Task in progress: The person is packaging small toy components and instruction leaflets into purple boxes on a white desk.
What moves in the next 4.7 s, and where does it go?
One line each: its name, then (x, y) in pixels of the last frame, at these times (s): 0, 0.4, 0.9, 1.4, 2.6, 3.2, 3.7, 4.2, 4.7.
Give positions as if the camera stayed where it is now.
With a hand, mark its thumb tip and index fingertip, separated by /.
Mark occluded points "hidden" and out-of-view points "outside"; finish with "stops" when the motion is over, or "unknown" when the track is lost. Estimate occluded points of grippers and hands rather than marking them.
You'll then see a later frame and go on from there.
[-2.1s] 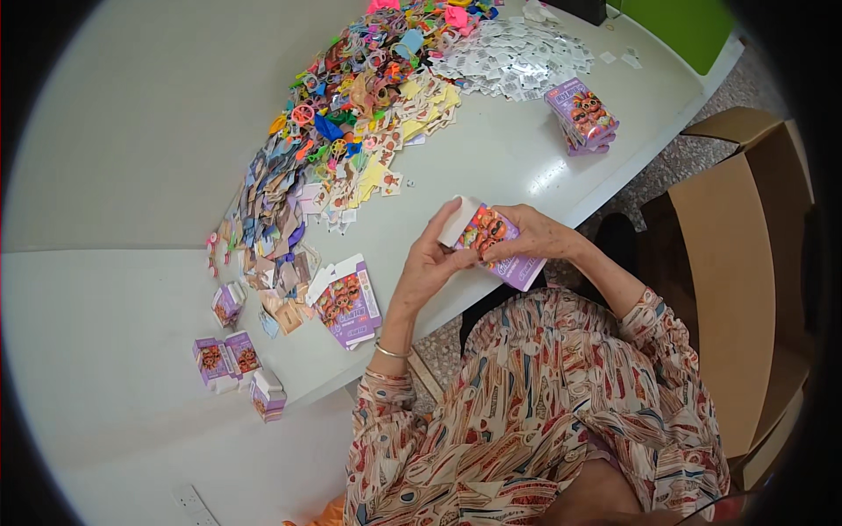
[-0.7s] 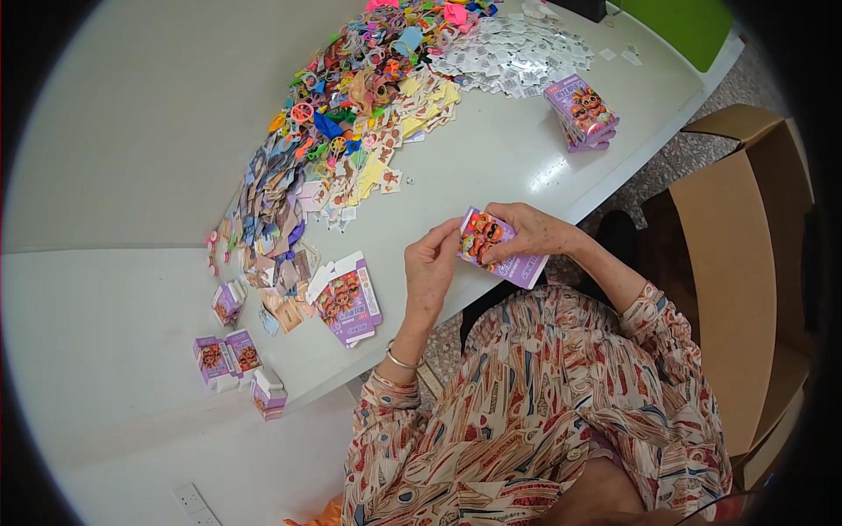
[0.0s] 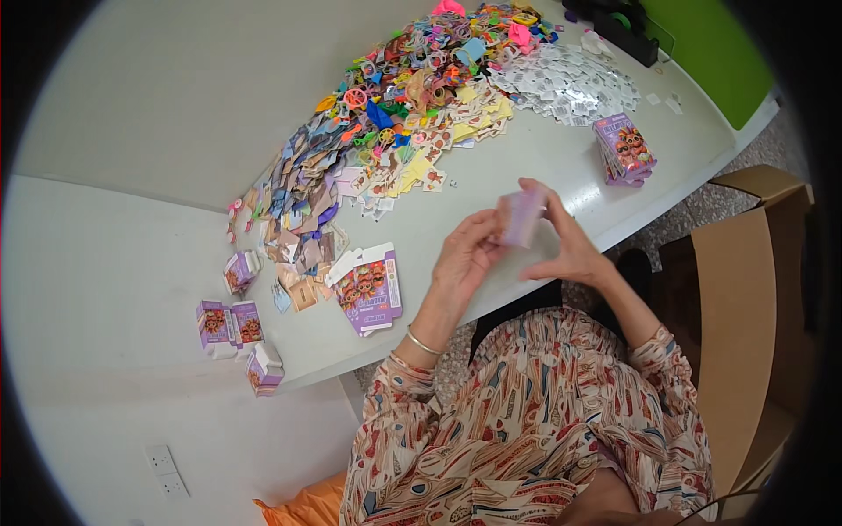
purple toy box: (521, 217) (529, 212) (520, 209) (530, 201) (533, 195) (550, 176) (533, 169) (527, 182) (522, 204)
small white barcode label: hidden hidden hidden hidden (487, 128) (504, 177) (483, 165) (494, 165) hidden
left hand: (486, 219)/(493, 210) (440, 183)/(415, 169) (408, 167)/(403, 162) (520, 168)/(521, 156) (485, 128)/(490, 131) (498, 178)/(502, 181) (476, 167)/(485, 170) (483, 165)/(485, 160) (493, 186)/(499, 188)
right hand: (521, 272)/(529, 185) (520, 241)/(538, 188) (511, 243)/(532, 187) (516, 229)/(550, 184) (518, 226)/(553, 178) (550, 200)/(528, 157) (536, 204)/(556, 154) (532, 214)/(552, 159) (528, 232)/(521, 168)

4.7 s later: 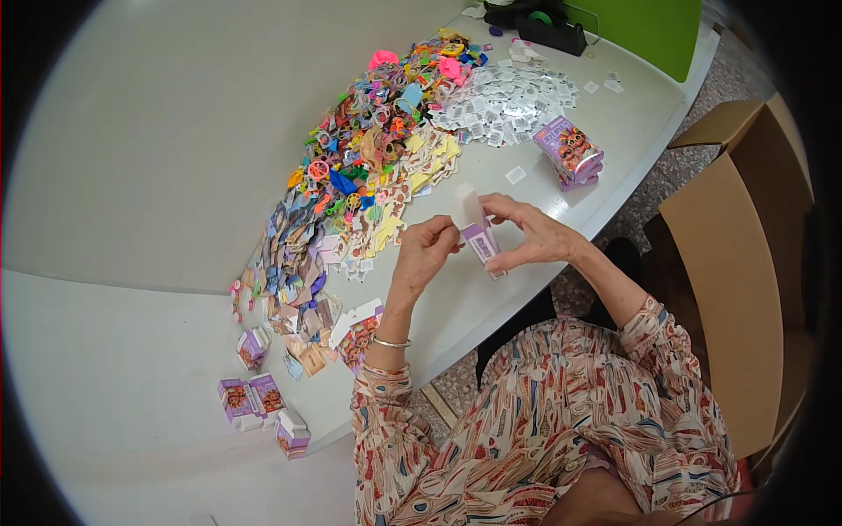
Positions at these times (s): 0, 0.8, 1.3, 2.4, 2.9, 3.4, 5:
purple toy box: (480, 239) (492, 214) (486, 236) (488, 236) (484, 240) stops
dark picture card: hidden hidden hidden hidden (297, 249) (445, 240) (476, 237)
left hand: (455, 227)/(462, 226) (458, 211)/(458, 197) (349, 206)/(340, 213) (319, 262)/(310, 267) (296, 266)/(292, 263) (419, 245)/(428, 230) (340, 229)/(331, 229)
right hand: (491, 264)/(473, 204) (496, 246)/(500, 191) (485, 267)/(494, 210) (486, 265)/(498, 212) (483, 268)/(494, 214) (480, 272)/(491, 221) (484, 269)/(496, 215)

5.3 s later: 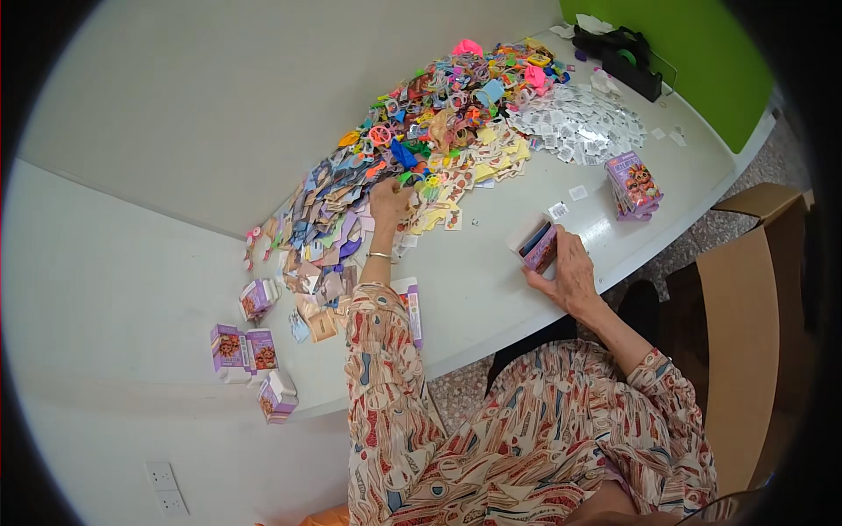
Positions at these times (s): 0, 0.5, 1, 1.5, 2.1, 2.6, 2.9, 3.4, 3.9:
dark picture card: (533, 238) (532, 233) (524, 224) hidden hidden hidden hidden hidden hidden
green plastic toy: (407, 178) (392, 174) (499, 195) (525, 225) hidden hidden hidden hidden hidden
left hand: (413, 191)/(399, 188) (383, 174)/(383, 172) (480, 179)/(485, 169) (517, 217)/(518, 210) (510, 237)/(511, 229) (516, 231)/(515, 221) (524, 254)/(524, 236) (507, 248)/(506, 231) (531, 258)/(538, 231)
right hand: (530, 271)/(556, 224) (529, 270)/(554, 222) (524, 265)/(551, 224) (521, 276)/(551, 237) (522, 284)/(547, 246) (519, 270)/(555, 226) (523, 276)/(557, 214) (521, 282)/(549, 230) (524, 273)/(547, 221)

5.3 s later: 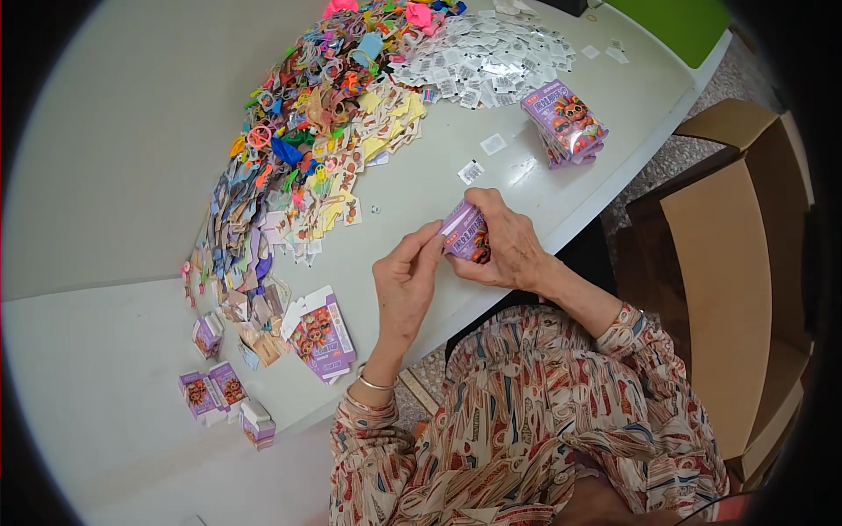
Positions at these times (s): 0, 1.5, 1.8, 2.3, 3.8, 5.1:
purple toy box: (467, 234) (561, 114) (562, 122) stops
purple toy box: (320, 335) (320, 335) (323, 330) (414, 240) (476, 272) (482, 265)
left hand: (441, 243)/(441, 225) (388, 313)/(357, 289) (360, 336)/(307, 323) (438, 284)/(381, 239) (455, 295)/(442, 224) (443, 263)/(445, 235)
right hand: (456, 258)/(467, 192) (533, 117)/(560, 66) (506, 144)/(539, 67) (418, 271)/(431, 214) (476, 302)/(461, 264) (474, 289)/(465, 253)

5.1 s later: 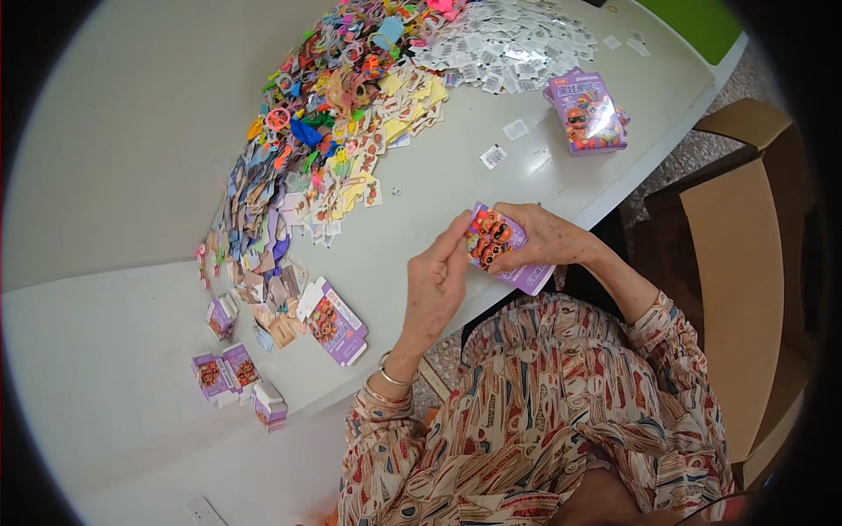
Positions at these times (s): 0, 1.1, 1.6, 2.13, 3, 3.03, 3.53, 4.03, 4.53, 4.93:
purple toy box: (507, 249) (497, 219) stops
purple toy box: (334, 323) (368, 285) (425, 243) (424, 239) (462, 275) (463, 275) (463, 271) (462, 268) (467, 271) (469, 272)
left hand: (466, 244)/(470, 216) (343, 270)/(337, 277) (402, 257)/(389, 237) (392, 261)/(369, 239) (435, 301)/(413, 231) (436, 302)/(415, 234) (443, 296)/(422, 236) (406, 260)/(411, 239) (413, 268)/(416, 248) (408, 276)/(399, 251)
right hand: (497, 273)/(488, 235) (423, 318)/(422, 251) (426, 282)/(443, 214) (428, 280)/(446, 222) (456, 305)/(456, 263) (456, 305)/(455, 263) (457, 304)/(457, 256) (451, 295)/(460, 251) (452, 301)/(463, 255) (448, 291)/(456, 247)

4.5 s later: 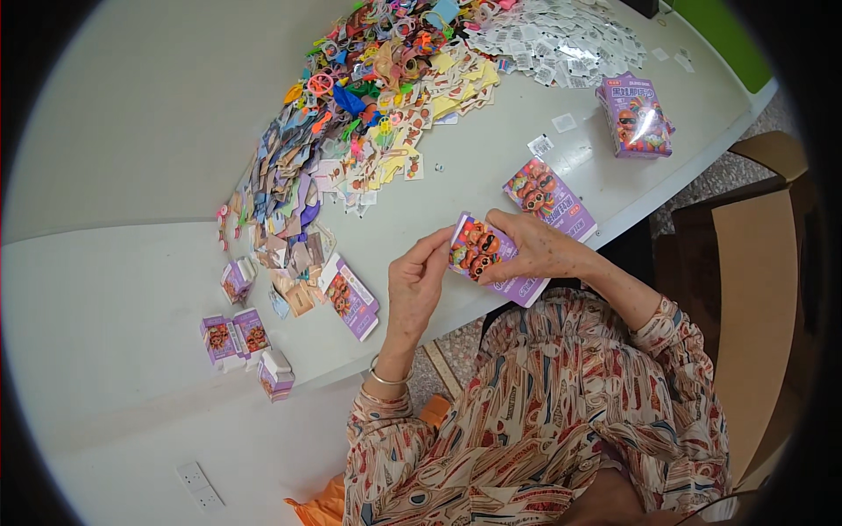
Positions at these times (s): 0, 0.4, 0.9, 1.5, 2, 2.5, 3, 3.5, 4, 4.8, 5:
purple toy box: (497, 258) (495, 261) (488, 188) stops
purple toy box: (350, 297) (350, 297) (342, 288) (439, 232) (455, 241) (475, 264) (488, 273) (489, 269) (493, 273) (487, 219) (487, 219)
left hand: (446, 248)/(450, 228) (440, 255)/(433, 230) (373, 293)/(326, 280) (454, 279)/(404, 231) (431, 275)/(385, 233) (444, 275)/(432, 238) (463, 295)/(451, 231) (455, 265)/(448, 233) (445, 260)/(448, 243) (370, 311)/(327, 273) (364, 304)/(332, 274)
right hand: (483, 284)/(496, 240) (480, 275)/(490, 232) (464, 277)/(461, 219) (439, 268)/(462, 197) (452, 281)/(472, 220) (471, 289)/(463, 256) (489, 303)/(477, 266) (482, 292)/(487, 259) (487, 297)/(488, 262) (487, 214)/(505, 147) (459, 287)/(455, 231)

